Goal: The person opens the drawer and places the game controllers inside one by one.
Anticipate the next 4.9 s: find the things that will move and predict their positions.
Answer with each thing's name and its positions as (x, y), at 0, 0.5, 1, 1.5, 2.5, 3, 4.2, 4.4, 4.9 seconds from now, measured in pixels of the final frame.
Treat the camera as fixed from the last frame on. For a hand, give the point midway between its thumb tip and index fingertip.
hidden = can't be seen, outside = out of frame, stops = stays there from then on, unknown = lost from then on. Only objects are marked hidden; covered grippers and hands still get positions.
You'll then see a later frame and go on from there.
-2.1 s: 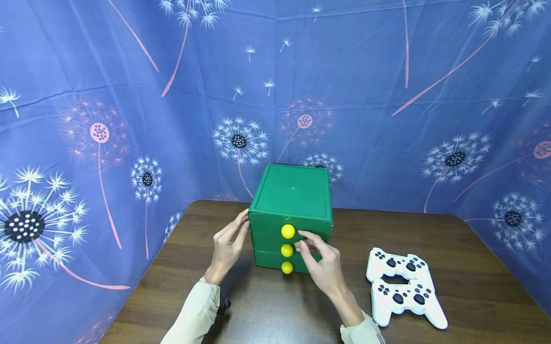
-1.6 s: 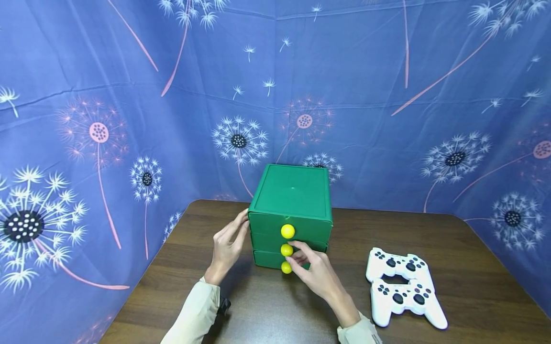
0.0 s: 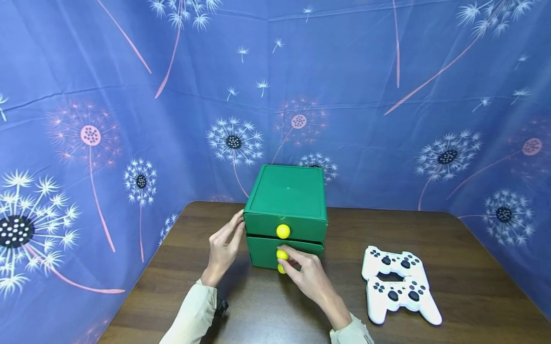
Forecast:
green drawer with yellow knob: (282, 248) (284, 254) (282, 258) (282, 261) (281, 268) (281, 271) (280, 277) stops
right hand: (282, 258) (282, 268) (280, 273) (280, 276) (279, 288) (278, 294) (275, 303) stops

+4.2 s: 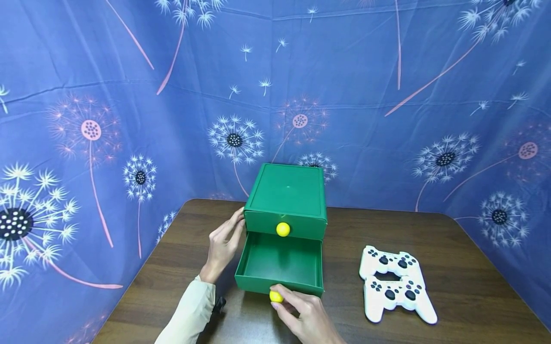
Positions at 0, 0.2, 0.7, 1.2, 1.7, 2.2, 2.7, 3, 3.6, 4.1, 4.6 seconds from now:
right hand: (274, 300) (275, 301) (275, 303) (275, 304) (287, 313) (309, 313) (344, 305) (363, 299) (393, 289) (413, 278) (422, 273)

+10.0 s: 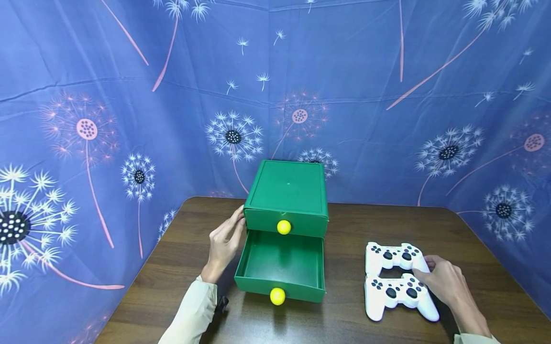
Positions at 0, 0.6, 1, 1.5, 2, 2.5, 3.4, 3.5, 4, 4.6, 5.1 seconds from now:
white game controller: (397, 254) (399, 254) (401, 252) (401, 250) (391, 254) (366, 255) (325, 253) (322, 252) (311, 257) (306, 255) (305, 255)
right hand: (431, 268) (433, 270) (435, 267) (434, 267) (424, 272) (400, 272) (361, 269) (359, 269) (349, 271) (340, 269) (336, 267)

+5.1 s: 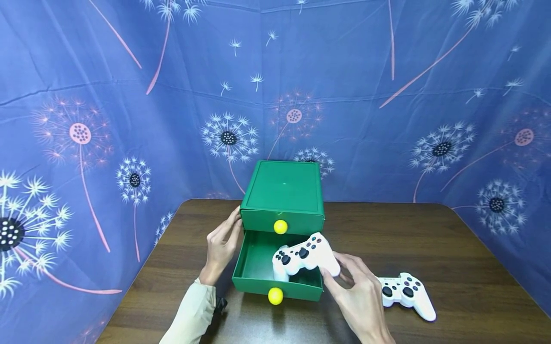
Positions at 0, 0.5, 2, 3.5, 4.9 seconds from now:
white game controller: (301, 254) (289, 253) (279, 252) stops
right hand: (332, 265) (321, 266) (317, 266) (275, 305) (278, 295)

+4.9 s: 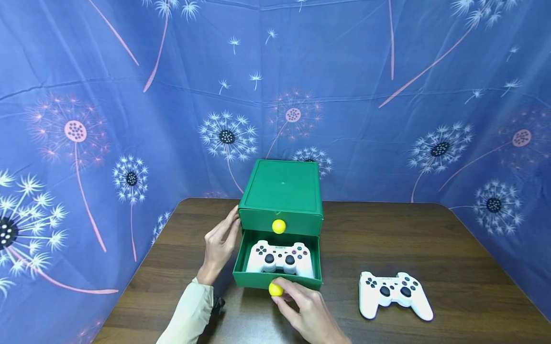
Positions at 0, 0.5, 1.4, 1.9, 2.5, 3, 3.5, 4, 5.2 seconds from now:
green drawer with yellow knob: (277, 278) (277, 272) (278, 261) (279, 253) (279, 248) (280, 245) (280, 242) stops
right hand: (277, 295) (277, 289) (278, 275) (279, 265) (279, 260) (281, 256) (281, 253) (281, 251) (282, 266)

